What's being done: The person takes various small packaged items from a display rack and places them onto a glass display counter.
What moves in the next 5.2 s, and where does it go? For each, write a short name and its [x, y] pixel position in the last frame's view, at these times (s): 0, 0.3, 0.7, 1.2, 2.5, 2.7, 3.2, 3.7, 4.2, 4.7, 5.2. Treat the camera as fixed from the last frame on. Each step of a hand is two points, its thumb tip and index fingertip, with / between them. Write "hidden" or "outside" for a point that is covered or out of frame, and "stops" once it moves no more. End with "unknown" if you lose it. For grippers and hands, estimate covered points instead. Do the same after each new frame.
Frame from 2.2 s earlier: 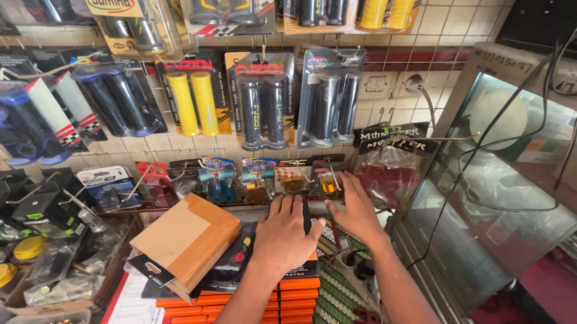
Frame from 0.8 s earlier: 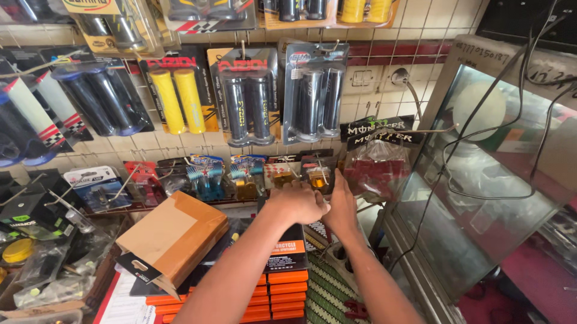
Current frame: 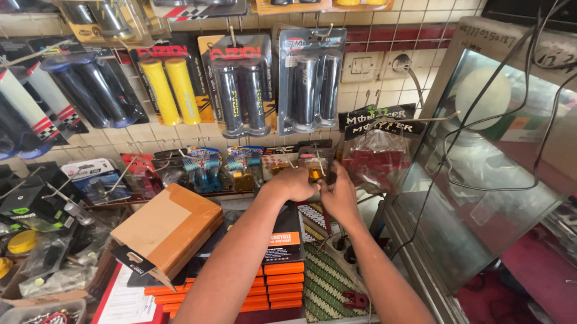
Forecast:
yellow part in dark blister pack: [315, 170] [314, 173] [322, 177] [325, 186] outside outside outside hidden hidden hidden hidden
left hand: [318, 186]/[299, 165] [315, 189]/[307, 182] [314, 190]/[307, 177] [313, 197]/[306, 187] outside outside outside unknown
right hand: [322, 183]/[336, 161] [327, 177]/[333, 162] [333, 183]/[341, 162] [332, 194]/[336, 178] outside/[256, 296] outside outside unknown

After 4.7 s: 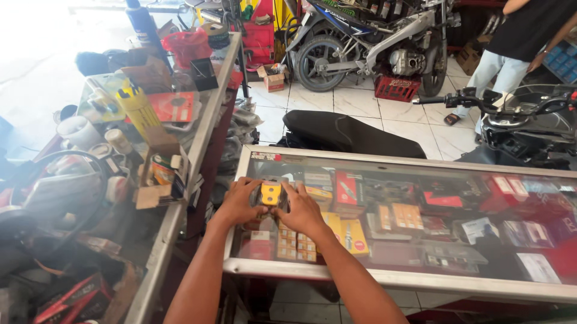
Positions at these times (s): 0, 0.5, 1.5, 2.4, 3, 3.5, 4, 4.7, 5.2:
yellow part in dark blister pack: [270, 193] [261, 166] [260, 173] stops
left hand: [265, 211]/[262, 181] [259, 181]/[253, 156] [325, 213]/[325, 193] outside unknown
right hand: [274, 212]/[284, 181] [263, 182]/[276, 156] [349, 238]/[355, 215] outside unknown

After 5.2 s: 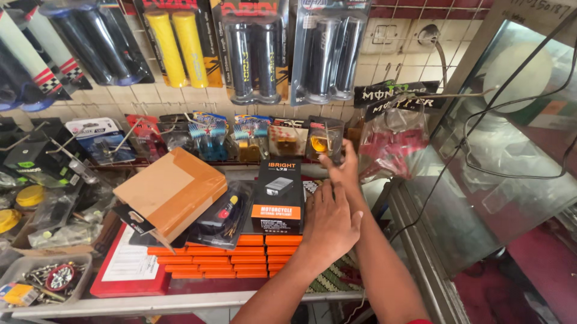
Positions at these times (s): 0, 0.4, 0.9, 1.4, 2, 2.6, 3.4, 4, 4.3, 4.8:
yellow part in dark blister pack: [323, 141] [325, 156] [336, 175] [361, 212] outside outside hidden hidden hidden hidden
left hand: [358, 215]/[336, 183] [355, 205]/[326, 170] [353, 202]/[321, 170] [358, 231]/[325, 197] outside outside unknown
right hand: [321, 157]/[337, 140] [324, 173]/[336, 158] [335, 192]/[343, 171] [367, 237]/[369, 203] outside/[213, 296] outside unknown

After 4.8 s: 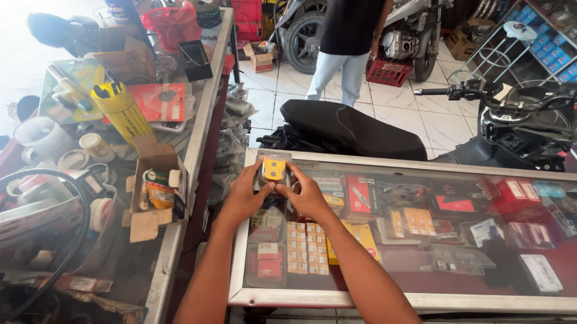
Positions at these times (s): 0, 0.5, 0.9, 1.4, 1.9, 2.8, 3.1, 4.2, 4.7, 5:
left hand: [273, 185]/[260, 157] [280, 189]/[260, 153] [336, 239]/[336, 201] outside/[498, 323] outside unknown
right hand: [277, 188]/[286, 161] [287, 189]/[299, 161] [344, 231]/[359, 203] outside outside unknown

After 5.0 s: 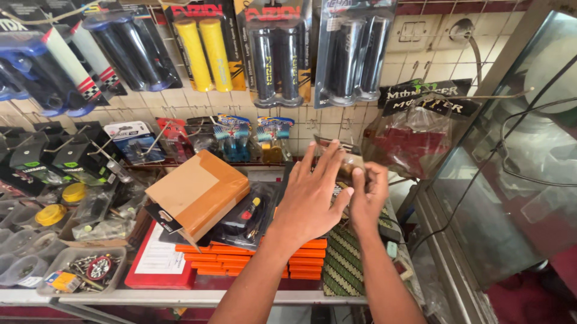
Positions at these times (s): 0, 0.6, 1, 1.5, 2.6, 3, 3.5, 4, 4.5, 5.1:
gold parts on red-checkered cards: [343, 162] [360, 170] [373, 183] [337, 205] outside outside hidden hidden hidden hidden
left hand: [348, 190]/[339, 151] [327, 187]/[322, 158] [327, 187]/[322, 162] [331, 225]/[308, 194] outside unknown
right hand: [357, 169]/[362, 165] [380, 177]/[384, 173] [395, 191]/[401, 185] [366, 207]/[366, 191] outside outside unknown

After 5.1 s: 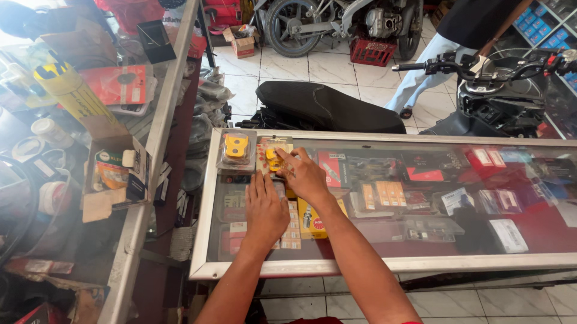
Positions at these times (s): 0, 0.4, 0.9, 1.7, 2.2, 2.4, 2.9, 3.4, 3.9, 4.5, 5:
left hand: [284, 200]/[266, 174] [283, 198]/[266, 173] [291, 198]/[273, 172] outside/[526, 312] outside outside unknown
right hand: [278, 171]/[278, 150] [279, 173]/[279, 152] [292, 183]/[299, 156] outside outside outside unknown

